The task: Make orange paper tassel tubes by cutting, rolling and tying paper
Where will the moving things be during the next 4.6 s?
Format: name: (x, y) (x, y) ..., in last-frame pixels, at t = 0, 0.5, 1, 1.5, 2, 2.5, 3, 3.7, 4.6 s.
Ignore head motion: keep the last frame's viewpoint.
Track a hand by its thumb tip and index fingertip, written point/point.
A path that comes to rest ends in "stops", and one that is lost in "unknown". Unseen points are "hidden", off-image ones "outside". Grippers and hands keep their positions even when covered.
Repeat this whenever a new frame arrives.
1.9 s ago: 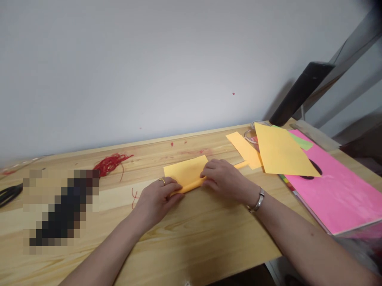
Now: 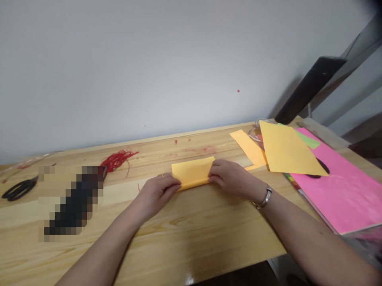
left hand: (179, 185)/(182, 187) (179, 183)/(182, 186) (174, 177)/(178, 172) (178, 197)/(181, 183) (178, 194)/(181, 184) (176, 189)/(182, 187) (176, 185)/(182, 182) (177, 188)/(182, 186) (178, 195)/(180, 187)
right hand: (210, 177)/(212, 181) (208, 182)/(211, 183) (209, 183)/(214, 185) (208, 182)/(214, 185) (209, 183)/(215, 184) (204, 187)/(195, 179) (197, 189)/(184, 188) (205, 185)/(191, 186) (206, 181)/(205, 186)

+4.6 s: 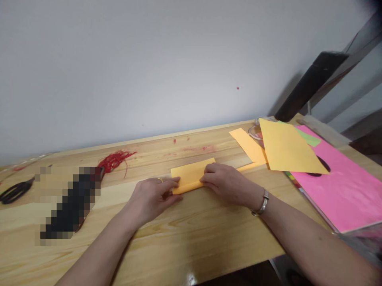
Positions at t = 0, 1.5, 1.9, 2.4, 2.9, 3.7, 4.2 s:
left hand: (178, 195)/(179, 187) (175, 188)/(181, 186) (176, 187)/(181, 184) (178, 189)/(182, 184) (179, 191)/(182, 184) (177, 185)/(181, 184) (182, 184)/(189, 179)
right hand: (205, 181)/(204, 185) (209, 178)/(205, 180) (207, 180)/(206, 182) (208, 180)/(205, 177) (208, 177)/(211, 179) stops

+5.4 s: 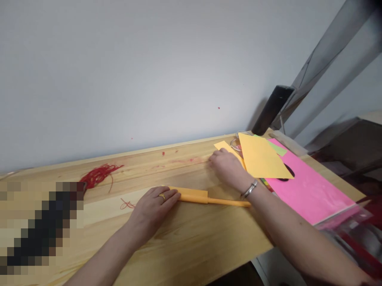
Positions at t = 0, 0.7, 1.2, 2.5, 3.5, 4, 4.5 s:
orange paper tube with paper wrap: (198, 197) (195, 200) (195, 202) (189, 200) (182, 203) (193, 199) (185, 201)
thin roll of double-sided tape: (236, 145) (233, 143) hidden (184, 176) (189, 186) (202, 169) (209, 169)
left hand: (166, 199)/(179, 195) (166, 202)/(178, 198) (170, 210)/(181, 206) (169, 212)/(181, 200) (173, 198)/(172, 196) (172, 199)/(171, 204) (172, 199)/(172, 202)
right hand: (214, 162)/(214, 167) (235, 145)/(233, 146) unknown

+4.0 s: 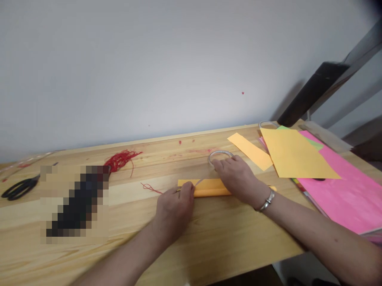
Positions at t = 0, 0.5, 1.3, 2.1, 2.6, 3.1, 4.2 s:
orange paper tube with paper wrap: (214, 189) (205, 191) (209, 190) (205, 193) (206, 193) (208, 192) (215, 194)
large yellow-orange paper sheet: (295, 155) (295, 155) (295, 155) (272, 152) (276, 146) stops
left hand: (192, 188)/(190, 192) (192, 188)/(191, 191) (202, 200)/(201, 197) (198, 201)/(198, 200) (198, 201)/(197, 200) (194, 201)/(197, 202) (190, 196)/(198, 195)
right hand: (223, 169)/(216, 166) (204, 181)/(200, 179) (195, 176)/(194, 179) (185, 179)/(186, 182) (187, 179)/(185, 179) (183, 179)/(183, 177) (205, 136)/(203, 138)

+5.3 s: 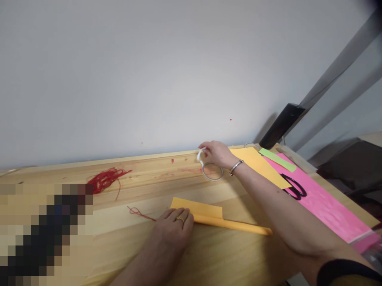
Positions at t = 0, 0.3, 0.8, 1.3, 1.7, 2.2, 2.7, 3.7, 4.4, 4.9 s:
thin roll of double-sided tape: (213, 170) (213, 170) (209, 173) (216, 171) (189, 166) (191, 158) (203, 175) (197, 190) (194, 200) (197, 203)
right hand: (205, 149)/(199, 147) (204, 150)/(205, 152) (201, 150)/(198, 140) (200, 139)/(194, 149) (207, 132)/(189, 140) (203, 149)/(194, 144) (202, 155)/(193, 149) (193, 178)/(181, 168) (185, 189)/(175, 180) (200, 190)/(181, 180)

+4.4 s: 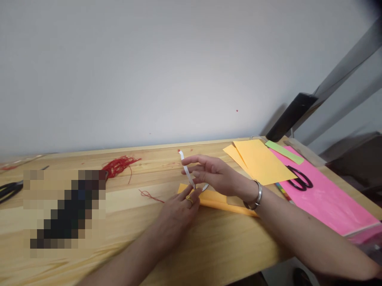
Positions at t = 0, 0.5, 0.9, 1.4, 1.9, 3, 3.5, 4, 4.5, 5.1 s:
orange paper tube with paper wrap: (214, 202) (213, 203) (212, 202) (212, 201) (212, 201) (202, 195) (199, 195) (199, 194) (192, 198) (196, 189)
thin roll of double-sided tape: (199, 184) (202, 188) (201, 187) (201, 186) (200, 186) (211, 156) stops
left hand: (190, 205)/(199, 203) (192, 204)/(197, 203) (190, 207)/(196, 207) (190, 206)/(197, 204) (189, 206)/(198, 203) (189, 201)/(198, 200) (201, 211)/(202, 213) (197, 178)/(201, 182) (195, 182)/(197, 185) (199, 183)/(203, 188)
right hand: (192, 172)/(182, 165) (206, 175)/(187, 166) (210, 180)/(195, 178) (226, 184)/(210, 179) (212, 187)/(221, 191) (208, 202)/(211, 201) (209, 200)/(210, 201) (193, 185)/(194, 195) (202, 164)/(201, 178) (203, 168)/(205, 179)

